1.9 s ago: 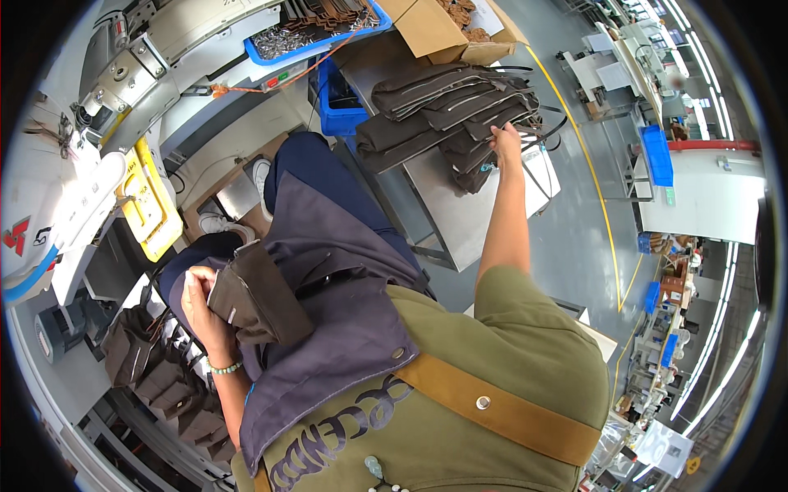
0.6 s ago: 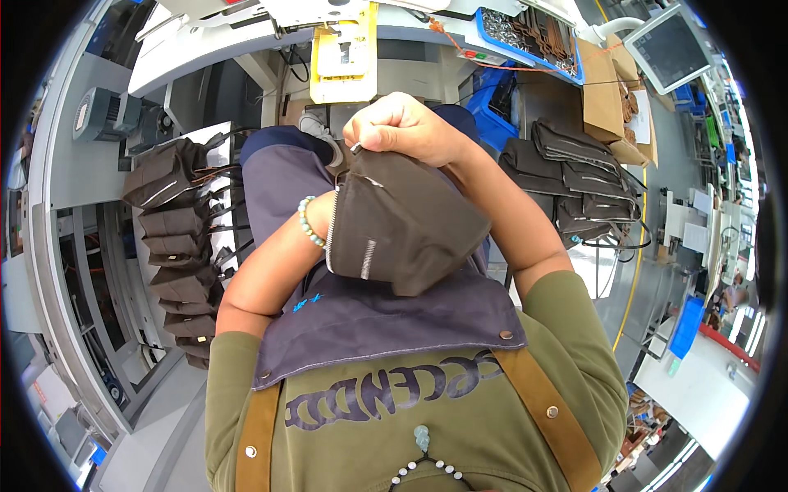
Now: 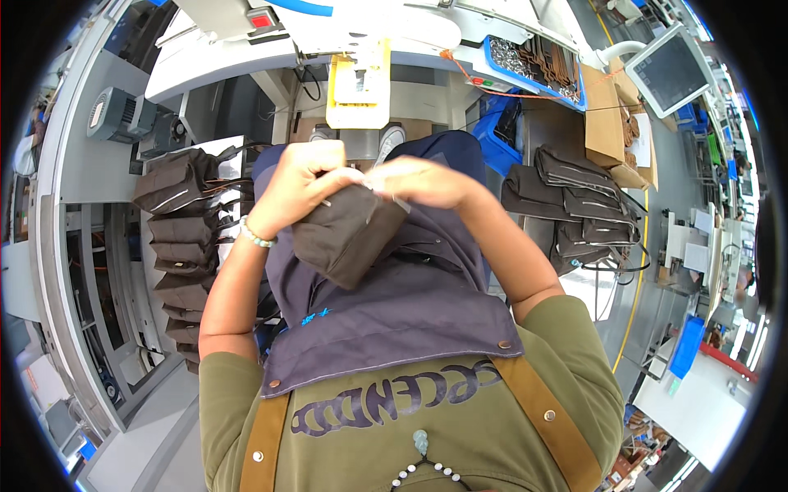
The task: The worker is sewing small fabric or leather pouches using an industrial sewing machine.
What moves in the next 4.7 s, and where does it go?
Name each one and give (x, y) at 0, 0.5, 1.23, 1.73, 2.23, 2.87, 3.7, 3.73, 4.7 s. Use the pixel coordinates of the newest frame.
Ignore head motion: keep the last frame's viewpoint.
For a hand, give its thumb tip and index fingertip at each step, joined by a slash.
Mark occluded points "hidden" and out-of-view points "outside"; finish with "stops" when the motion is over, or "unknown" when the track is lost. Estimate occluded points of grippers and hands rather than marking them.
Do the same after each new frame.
dark brown zippered fabric pouch: (348, 234) (326, 266) (392, 238) (402, 248) (359, 224) (362, 246) (348, 226) stops
left hand: (357, 177)/(336, 179) (375, 239)/(350, 224) (363, 221)/(382, 222) (369, 246)/(396, 227) (351, 190)/(351, 191) (367, 207)/(351, 208) (343, 171)/(323, 191) (342, 171)/(323, 190) (335, 169)/(324, 202)
right hand: (378, 192)/(364, 193) (335, 242)/(319, 244) (379, 177)/(391, 183) (356, 196)/(365, 203) (374, 189)/(372, 190) (355, 250)/(364, 228) (532, 67)/(540, 71) (534, 68)/(542, 72) (519, 63)/(503, 43)

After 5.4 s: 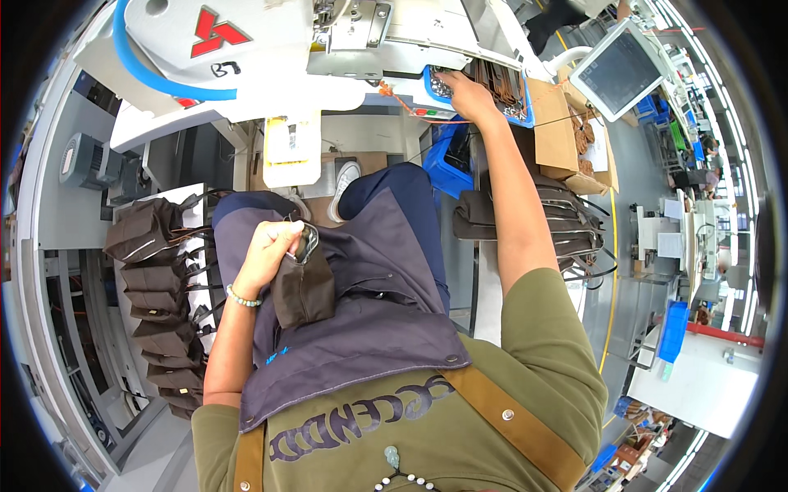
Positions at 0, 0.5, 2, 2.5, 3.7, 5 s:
dark brown zippered fabric pouch: (303, 280) (303, 281) (325, 291) (320, 277) (320, 275) (301, 277)
short dark leather strap: hidden hidden (361, 183) (334, 189) (330, 193) (290, 129)
small metal ring: hidden (449, 90) (346, 209) (312, 200) hidden hidden
left hand: (301, 222)/(289, 251) (305, 222)/(293, 252) (341, 210)/(357, 222) (305, 199)/(320, 212) (301, 202)/(311, 220) (309, 194)/(295, 190)
right hand: (459, 92)/(441, 75) (451, 89)/(452, 90) (389, 141)/(390, 121) (366, 167)/(349, 159) (343, 185)/(331, 176) (307, 95)/(312, 92)

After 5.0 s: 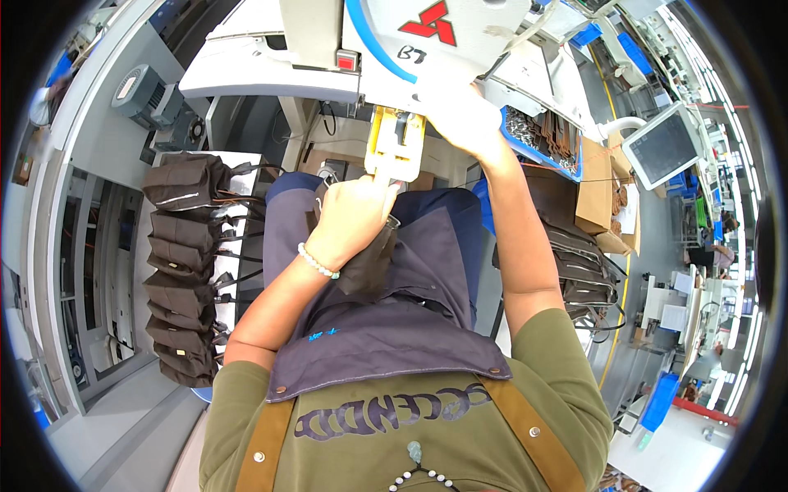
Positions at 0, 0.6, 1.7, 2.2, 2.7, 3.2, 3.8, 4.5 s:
dark brown zippered fabric pouch: (369, 264) (368, 248) (369, 257) (363, 266) (431, 285) (403, 243) (387, 236) (391, 251)
left hand: (398, 190)/(385, 183) (388, 185)/(377, 188) (384, 192)/(386, 162) (367, 183)/(365, 183) (404, 296)/(425, 289) (367, 191)/(362, 203) (372, 202)/(365, 202) (397, 220)/(385, 219)
right hand: (424, 102)/(426, 100) (432, 147)/(420, 131) (419, 169)/(409, 149) (397, 246)/(388, 241) (403, 238)/(416, 239) (430, 193)/(435, 201) (420, 201)/(422, 208) (406, 213)/(402, 211)

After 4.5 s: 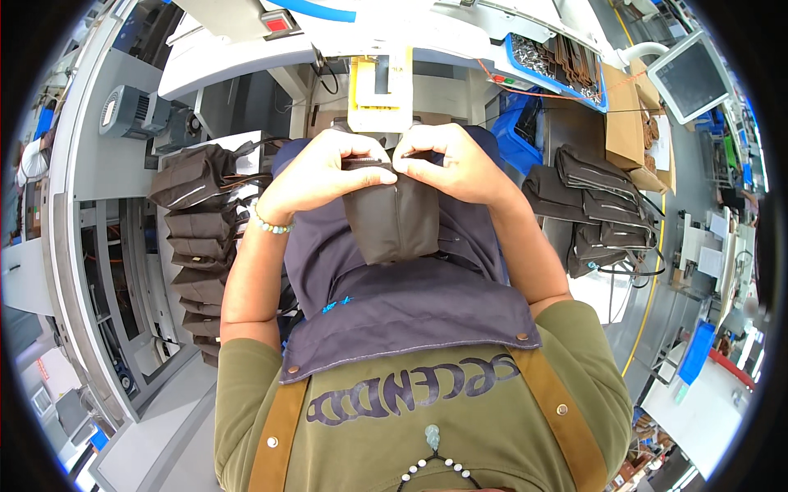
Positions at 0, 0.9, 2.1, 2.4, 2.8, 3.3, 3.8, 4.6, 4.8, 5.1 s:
dark brown zippered fabric pouch: (393, 215) (391, 207) (377, 125) (375, 129) (376, 127) (377, 131) (376, 130) (379, 130) (391, 134) (390, 134)
left hand: (394, 180)/(381, 181) (368, 166)/(361, 171) (353, 75)/(351, 62) (346, 76)/(344, 70) (341, 78)/(340, 79) (338, 77)/(339, 78) (343, 83)/(340, 71) (321, 78)/(330, 80) (340, 91)/(361, 96) (330, 134)/(353, 133)
right hand: (404, 170)/(400, 168) (421, 161)/(430, 169) (419, 71)/(400, 66) (419, 76)/(401, 74) (427, 76)/(404, 71) (428, 80)/(413, 77) (432, 84)/(418, 78) (437, 77)/(423, 67) (429, 91)/(415, 90) (402, 142)/(391, 141)

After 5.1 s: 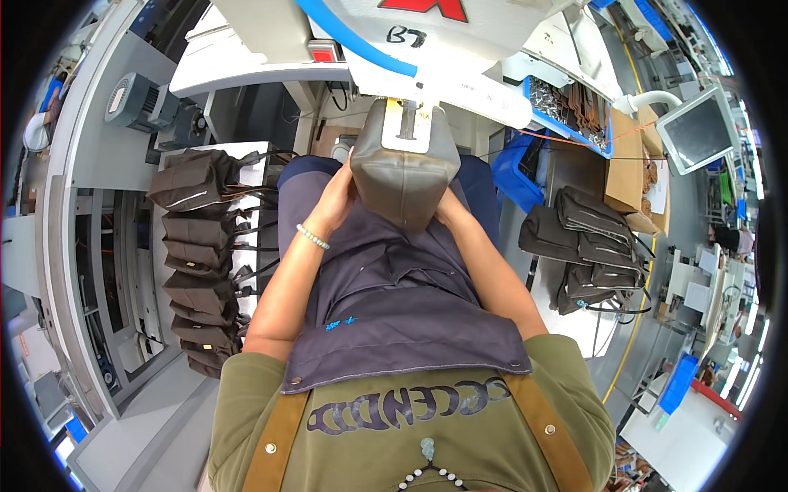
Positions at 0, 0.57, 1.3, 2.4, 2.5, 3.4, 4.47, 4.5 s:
dark brown zippered fabric pouch: (404, 166) (449, 125) (441, 132) (399, 186) (397, 170) (397, 164) (415, 164) (415, 164)
left hand: (346, 160)/(368, 160) (390, 156)/(337, 123) (375, 112)/(338, 96) (395, 199)/(389, 178) (397, 214)/(382, 201) (342, 101)/(360, 112) (393, 152)/(396, 142) (394, 154)/(397, 143)
right hand: (414, 174)/(403, 171) (507, 170)/(410, 169) (500, 179)/(426, 168) (437, 200)/(427, 181) (436, 214)/(427, 196) (464, 110)/(441, 130) (435, 88)/(431, 71) (434, 88)/(431, 70)

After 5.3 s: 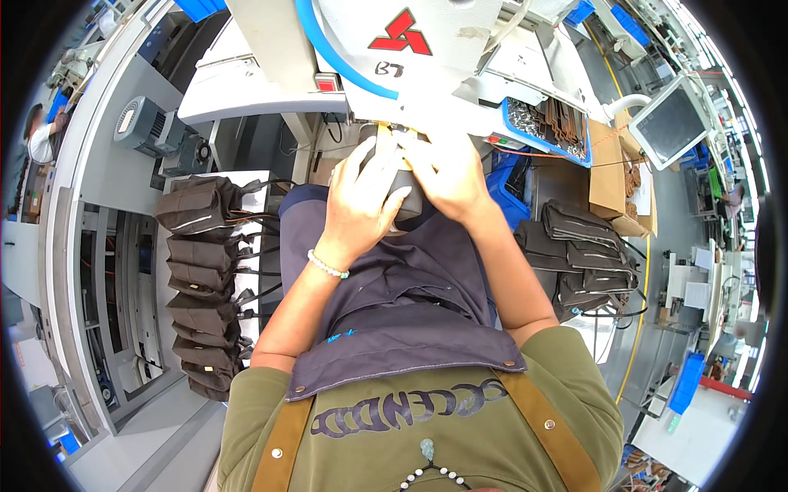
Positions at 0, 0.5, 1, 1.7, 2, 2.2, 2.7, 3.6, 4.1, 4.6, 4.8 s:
dark brown zippered fabric pouch: (404, 184) (415, 177) (413, 169) (415, 173) (414, 173) (415, 174) (410, 177) (401, 177) stops
left hand: (403, 191)/(399, 154) (412, 192)/(411, 158) (415, 186)/(405, 148) (416, 188)/(408, 149) (417, 188)/(408, 153) (417, 188)/(408, 154) (419, 193)/(408, 151) (353, 153)/(352, 143) (365, 157)/(377, 135) (393, 160)/(402, 141) (397, 164)/(405, 142)
right hand: (411, 153)/(404, 134) (405, 115)/(403, 123) (402, 121)/(393, 114) (419, 132)/(397, 114) (416, 132)/(398, 114) (415, 134)/(399, 115) (418, 134)/(400, 116) (408, 111)/(395, 102) (519, 79)/(494, 57) (498, 66)/(482, 25) (503, 64)/(485, 29)

